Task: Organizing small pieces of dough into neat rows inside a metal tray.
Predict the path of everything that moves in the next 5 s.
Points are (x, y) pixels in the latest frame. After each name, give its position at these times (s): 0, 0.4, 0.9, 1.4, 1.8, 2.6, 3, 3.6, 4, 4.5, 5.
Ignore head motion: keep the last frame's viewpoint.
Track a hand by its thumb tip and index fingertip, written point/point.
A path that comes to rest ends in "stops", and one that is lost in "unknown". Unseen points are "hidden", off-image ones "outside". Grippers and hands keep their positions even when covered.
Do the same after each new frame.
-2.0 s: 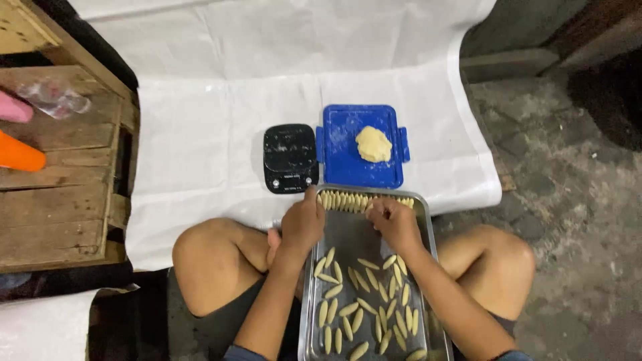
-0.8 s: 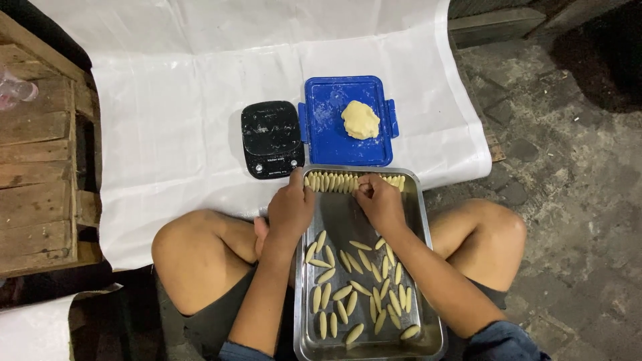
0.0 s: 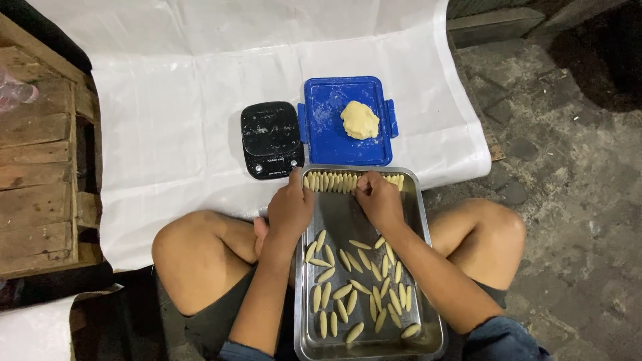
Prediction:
small tapered dough piece: (360, 245) (360, 245) (360, 245) (357, 246) (368, 196) (363, 189) stops
small tapered dough piece: (380, 242) (380, 242) (380, 242) (380, 242) (380, 242) (380, 242) (380, 242) (380, 242) (381, 244) (372, 190) (368, 189)
right hand: (360, 192)/(363, 191) (359, 194)/(365, 192) (363, 242)/(369, 245) (362, 248)/(360, 245) (375, 195)/(369, 195) (367, 193)/(370, 187) (365, 195)/(371, 192) (392, 247)/(380, 234) (386, 245)/(386, 241) (378, 190)/(376, 193) (373, 192)/(374, 192)

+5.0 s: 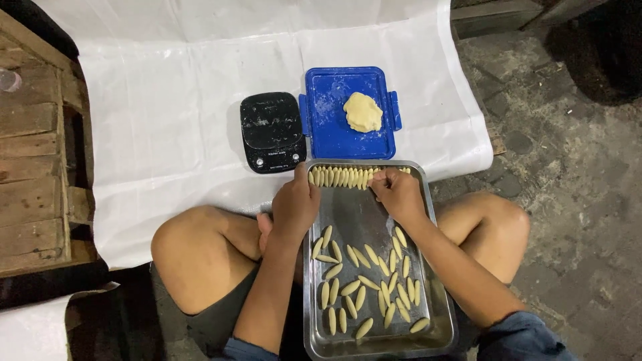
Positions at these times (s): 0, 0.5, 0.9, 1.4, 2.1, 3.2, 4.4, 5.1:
small tapered dough piece: (400, 237) (400, 237) (400, 237) (391, 233) (382, 179) (378, 182) stops
small tapered dough piece: (371, 255) (371, 255) (371, 255) (371, 255) (371, 255) (371, 255) (371, 255) (370, 234)
right hand: (375, 184)/(375, 184) (374, 183)/(376, 185) (378, 184)/(383, 188) (396, 236)/(401, 234) (383, 185)/(386, 181) (382, 187)/(383, 184) (375, 234)/(379, 232) (376, 241)/(369, 237)

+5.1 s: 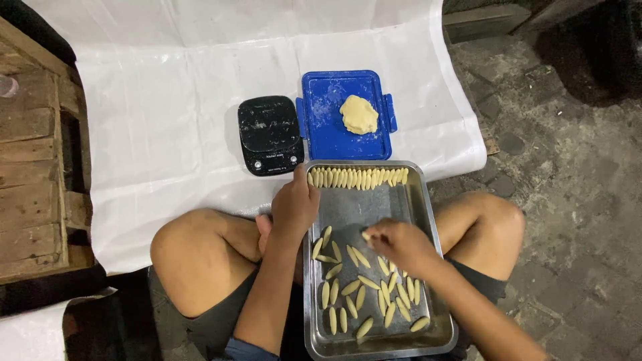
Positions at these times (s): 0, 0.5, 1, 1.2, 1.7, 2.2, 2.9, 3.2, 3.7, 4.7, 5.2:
small tapered dough piece: (367, 235) (381, 181) (378, 181) (378, 182) (377, 183) (377, 182) (378, 184) (379, 181) (379, 181) hidden hidden
small tapered dough piece: (326, 237) (326, 237) (326, 237) (326, 237) (326, 237) (326, 237) (326, 237) (326, 237) (323, 234) (385, 185) (383, 181)
right hand: (374, 242)/(366, 238) (385, 184)/(385, 183) (380, 189)/(383, 182) (381, 189)/(384, 181) (379, 189)/(383, 181) (381, 189)/(384, 179) (380, 187)/(383, 185) (376, 199)/(375, 197) (326, 245)/(327, 240) (386, 186)/(389, 187) (386, 186)/(389, 177)

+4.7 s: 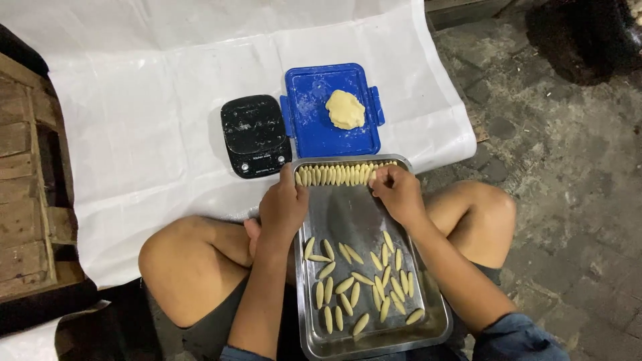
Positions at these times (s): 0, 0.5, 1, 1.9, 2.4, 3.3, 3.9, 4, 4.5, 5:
small tapered dough piece: (309, 248) (309, 248) (309, 248) (306, 248) (348, 202) (377, 176) stops
right hand: (373, 180)/(376, 181) (373, 180)/(375, 171) (373, 184)/(376, 173) (306, 251)/(307, 250) (350, 205)/(351, 203) (380, 181)/(385, 177) (379, 184)/(383, 182) (381, 184)/(385, 182) (374, 198)/(380, 193) (350, 260)/(358, 253)

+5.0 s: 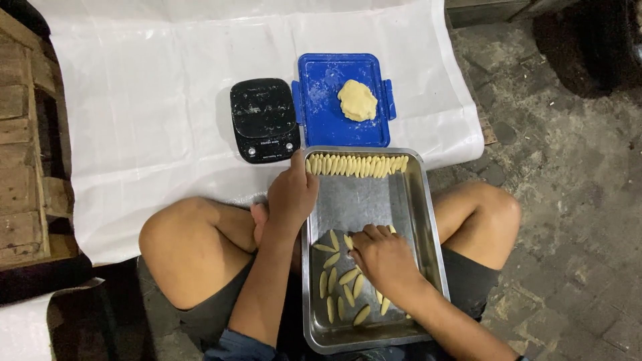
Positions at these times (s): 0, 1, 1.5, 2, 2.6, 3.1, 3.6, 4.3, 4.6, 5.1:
pair of tapered dough pieces: (351, 243) (394, 171) stops
small tapered dough piece: (391, 231) (391, 231) (391, 231) (391, 231) (391, 231) (391, 231) (391, 231) (390, 231) (390, 231) (400, 194)
right hand: (353, 252)/(361, 245) (399, 174)/(404, 171) (389, 177)/(396, 172) (396, 179)/(401, 173) (398, 174)/(404, 165) (397, 176)/(404, 168) (399, 177)/(402, 171) (387, 230)/(402, 237) (387, 233)/(393, 234) (401, 198)/(404, 194)

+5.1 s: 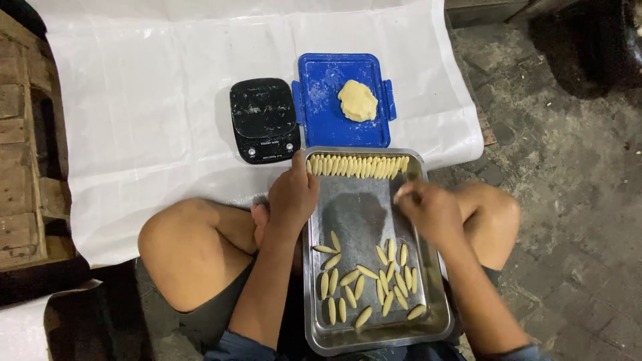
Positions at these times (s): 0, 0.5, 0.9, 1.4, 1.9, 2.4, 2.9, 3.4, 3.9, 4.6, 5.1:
small tapered dough piece: (399, 196) (404, 167) (401, 170) (402, 169) (401, 171) (398, 170) (398, 170) (398, 170) hidden hidden hidden
small tapered dough piece: (391, 250) (391, 250) (391, 250) (391, 250) (391, 250) (391, 250) (389, 251) (396, 219) (404, 170) stops
right hand: (401, 199)/(403, 195) (410, 167)/(414, 167) (407, 167)/(410, 168) (409, 166)/(410, 170) (404, 172)/(408, 172) (391, 239)/(385, 236) (394, 248)/(395, 250) (401, 228)/(403, 227) (419, 177)/(411, 177) (413, 177)/(407, 172) (411, 170)/(409, 173)

